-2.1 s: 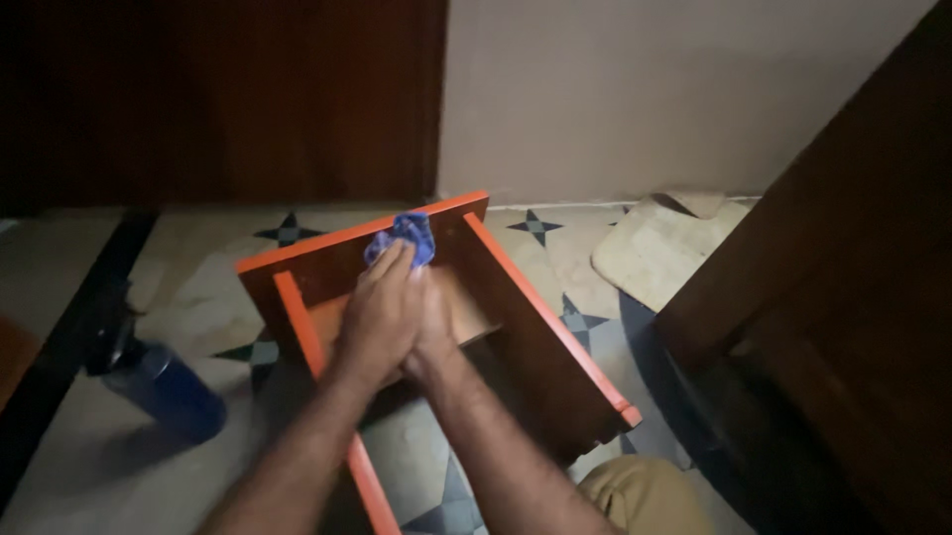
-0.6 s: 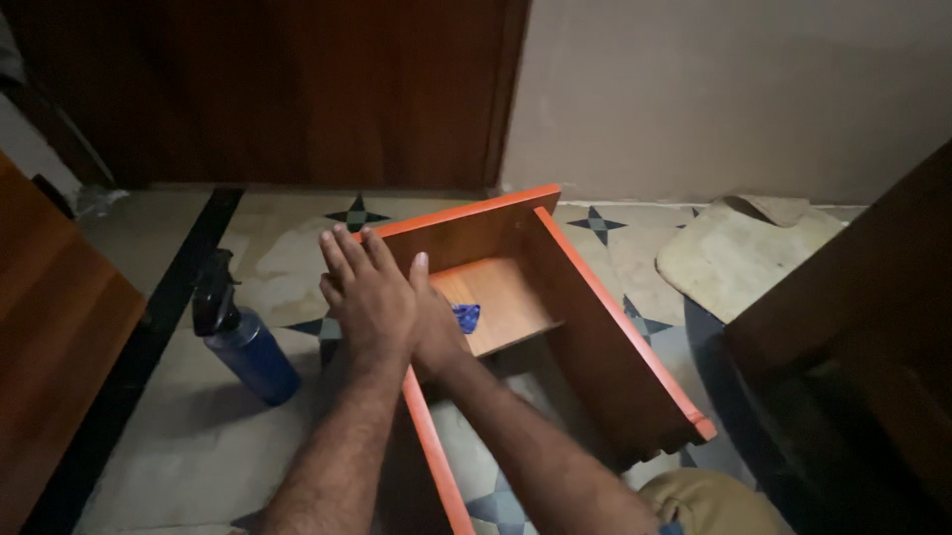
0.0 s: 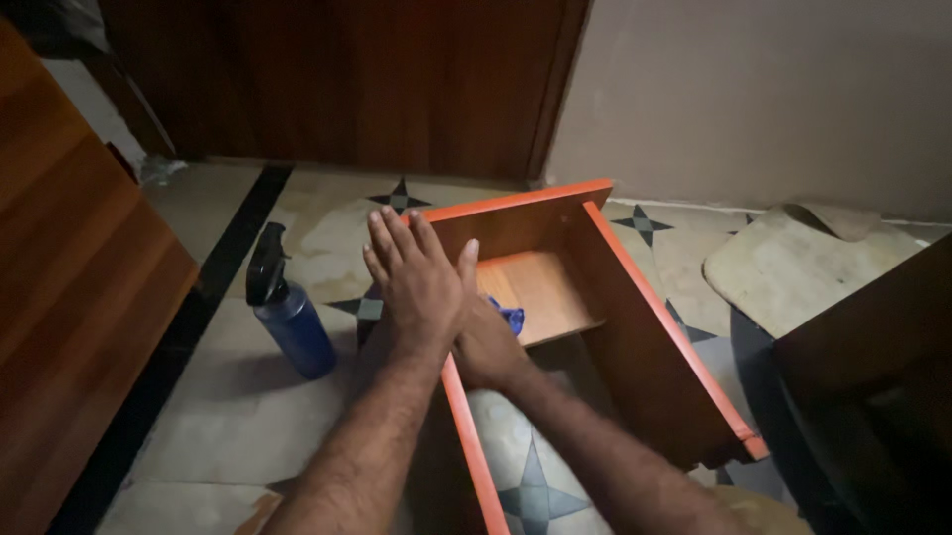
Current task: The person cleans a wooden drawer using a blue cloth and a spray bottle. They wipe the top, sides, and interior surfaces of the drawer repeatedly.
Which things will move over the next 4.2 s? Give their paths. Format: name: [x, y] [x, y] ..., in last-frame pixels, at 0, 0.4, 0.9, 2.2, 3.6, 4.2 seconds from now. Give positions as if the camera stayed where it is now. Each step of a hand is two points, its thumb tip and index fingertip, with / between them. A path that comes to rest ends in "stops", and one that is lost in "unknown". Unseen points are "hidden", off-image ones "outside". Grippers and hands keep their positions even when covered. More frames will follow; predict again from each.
blue checked cloth: [507, 318] [509, 322] [514, 333] [504, 315] [514, 293] [526, 273]
left hand: [472, 245]/[410, 209] [471, 244]/[409, 210] [469, 243]/[407, 210] [457, 239]/[410, 208] [451, 265]/[402, 208] [450, 271]/[401, 206]
right hand: [422, 330]/[415, 280] [426, 329]/[434, 280] [431, 337]/[436, 283] [468, 325]/[466, 290] [504, 314]/[507, 285] [514, 290]/[522, 261]

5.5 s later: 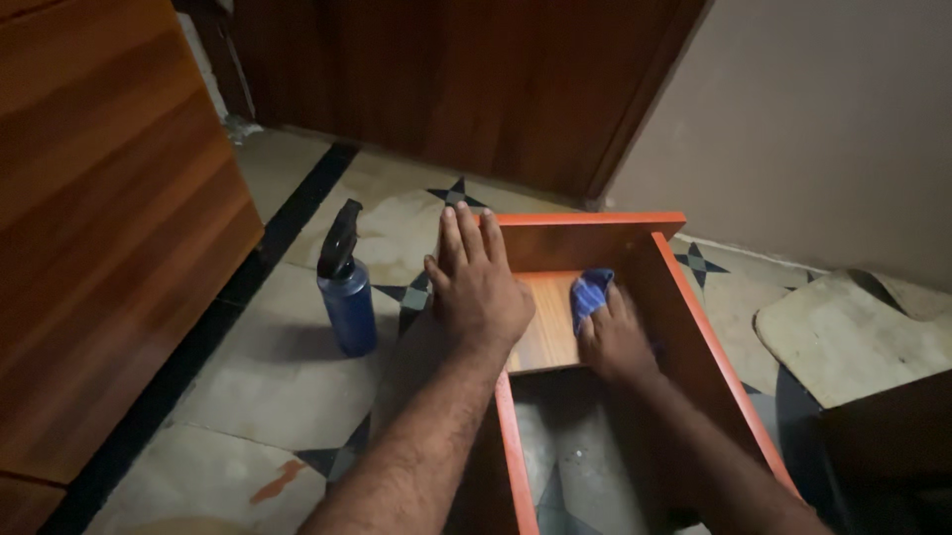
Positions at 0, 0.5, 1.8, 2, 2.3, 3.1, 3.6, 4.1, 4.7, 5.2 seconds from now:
blue checked cloth: [593, 297] [592, 303] [580, 301] [579, 295] [561, 301] [552, 316] [570, 336] [558, 347] [521, 212] [563, 220]
right hand: [587, 318]/[599, 295] [586, 328]/[594, 299] [569, 324]/[579, 295] [567, 315]/[583, 288] [548, 327]/[559, 293] [515, 323]/[522, 280] [497, 331]/[505, 290] [482, 351]/[481, 318] [504, 248]/[504, 208] [554, 221]/[560, 219]

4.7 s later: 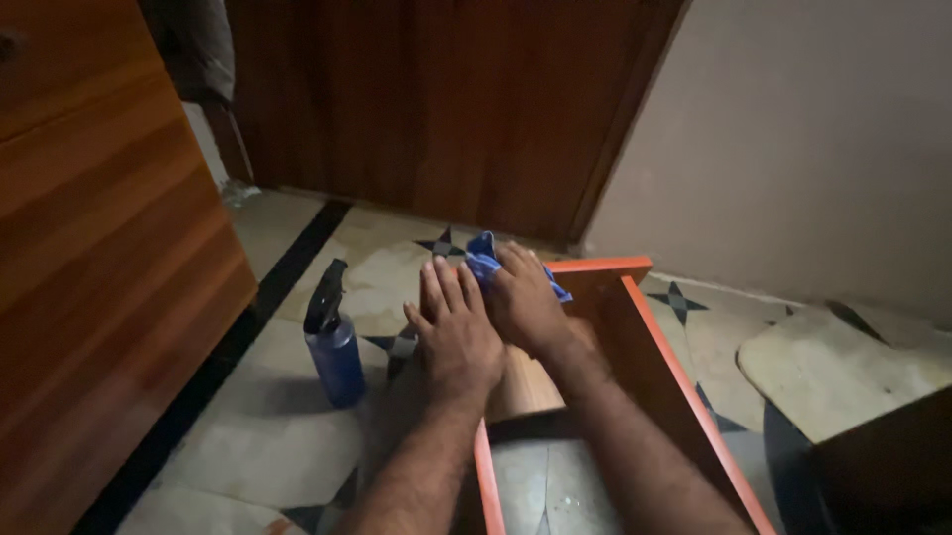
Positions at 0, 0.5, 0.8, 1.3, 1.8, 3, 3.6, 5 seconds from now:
blue checked cloth: [495, 262] [538, 266] [495, 272] [522, 273] [496, 258] [545, 283] [582, 284] [494, 271]
left hand: [483, 314]/[459, 263] [496, 311]/[462, 261] [497, 314]/[463, 262] [484, 310]/[462, 263] [491, 320]/[462, 258] [515, 299]/[492, 256] [514, 302]/[489, 257] [502, 309]/[476, 245]
right hand: [483, 295]/[480, 258] [529, 267]/[536, 264] [498, 276]/[507, 261] [520, 257]/[527, 249] [485, 260]/[497, 254] [547, 257]/[554, 255] [599, 261]/[597, 263] [536, 233]/[548, 216]

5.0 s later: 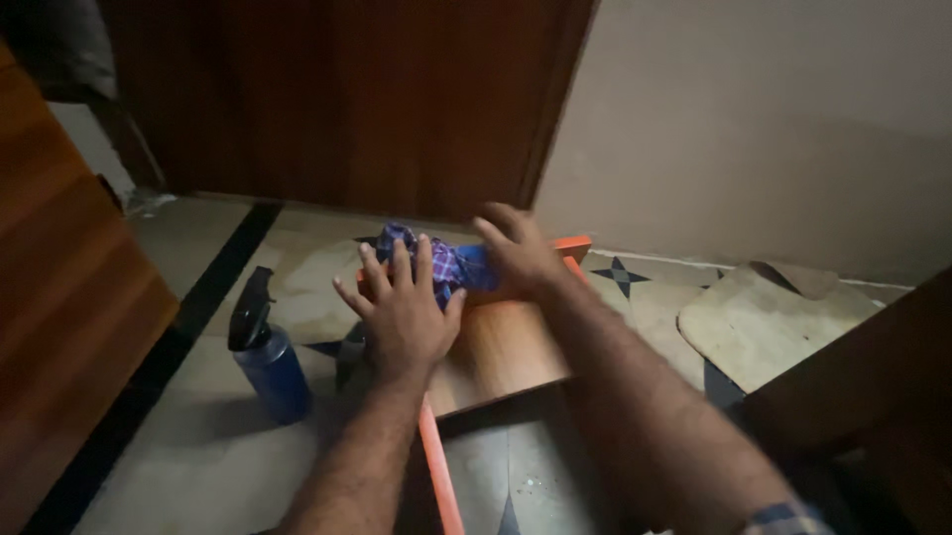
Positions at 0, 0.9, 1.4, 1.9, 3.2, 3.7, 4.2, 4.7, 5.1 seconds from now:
blue checked cloth: [439, 265] [439, 241] [396, 287] [397, 279] [401, 289] [402, 281] [404, 311] [408, 290] [418, 326]
wooden drawer with orange edges: [500, 386] [502, 380] [489, 376] [479, 383] [489, 382] [488, 383] [493, 381] stops
left hand: [450, 302]/[417, 239] [425, 256]/[409, 232] [418, 295]/[378, 299] [407, 307]/[377, 291] [409, 310]/[384, 308] [410, 301]/[379, 293] [414, 331]/[384, 324] [424, 312]/[382, 302] [411, 348]/[382, 288]
right hand: [477, 222]/[488, 205] [585, 302]/[579, 235] stops

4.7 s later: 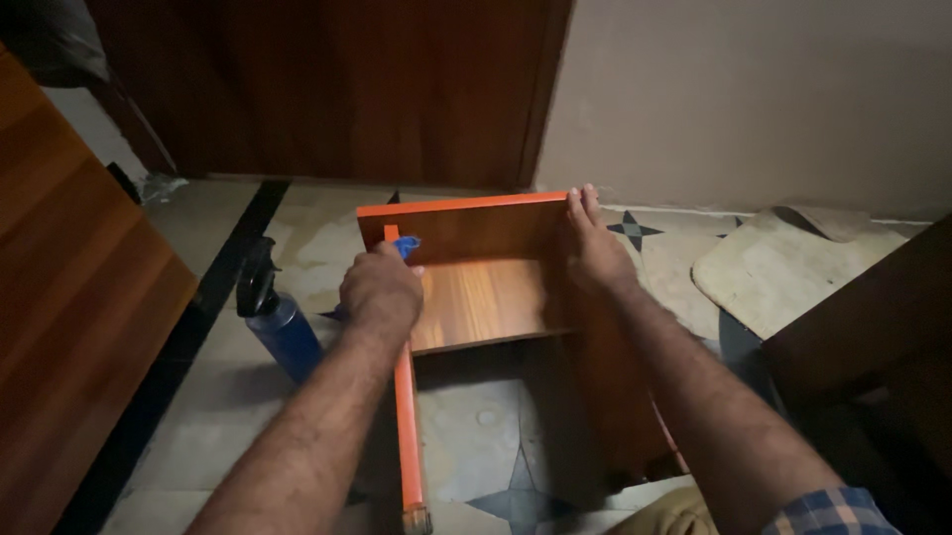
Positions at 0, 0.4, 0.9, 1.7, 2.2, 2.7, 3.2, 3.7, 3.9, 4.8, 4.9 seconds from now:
blue checked cloth: [405, 248] [415, 282] [480, 258] [448, 295] [484, 298] [460, 291] [506, 293] [514, 285] [515, 285] [520, 293] [513, 299]
left hand: [420, 268]/[379, 260] [407, 303]/[375, 246] [472, 303]/[489, 233] [409, 281]/[384, 281] [413, 284]/[390, 278] [421, 291]/[375, 258] [430, 283]/[413, 279] [417, 275]/[363, 247] [431, 274]/[372, 236] [451, 301]/[409, 283] [452, 299]/[409, 282]
right hand: [583, 261]/[579, 190] [581, 257]/[579, 188] [579, 257]/[576, 190] [501, 257]/[513, 238] [475, 320]/[474, 286] [433, 338]/[427, 296] [484, 310]/[491, 279] [496, 307]/[501, 273] [489, 307]/[498, 273] [503, 314]/[506, 280] [494, 325]/[497, 289]

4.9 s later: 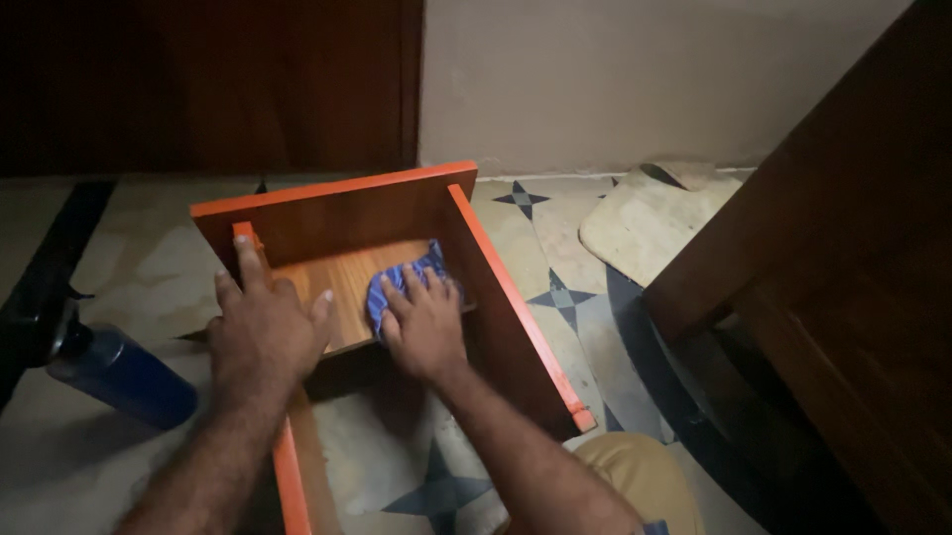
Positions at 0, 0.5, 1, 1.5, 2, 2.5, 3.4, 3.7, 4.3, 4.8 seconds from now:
blue checked cloth: [403, 287] [352, 298] [373, 305] [416, 251] [455, 249] [451, 262] [451, 235] [454, 240] [446, 213] [471, 270]
left hand: [329, 298]/[277, 283] [313, 281]/[276, 280] [312, 280]/[260, 248] [311, 282]/[250, 242] [304, 283]/[246, 244] [305, 289]/[250, 241] [270, 308]/[245, 241] [272, 314]/[239, 240] [278, 321]/[250, 238] [283, 324]/[252, 238]
right hand: [386, 317]/[385, 278] [302, 357]/[301, 310] [375, 344]/[378, 293] [439, 247]/[438, 241] [458, 248]/[456, 236] [479, 266]/[472, 206] [465, 233]/[482, 226] [467, 239]/[485, 235] [459, 214]/[476, 210] [488, 272]/[505, 263]

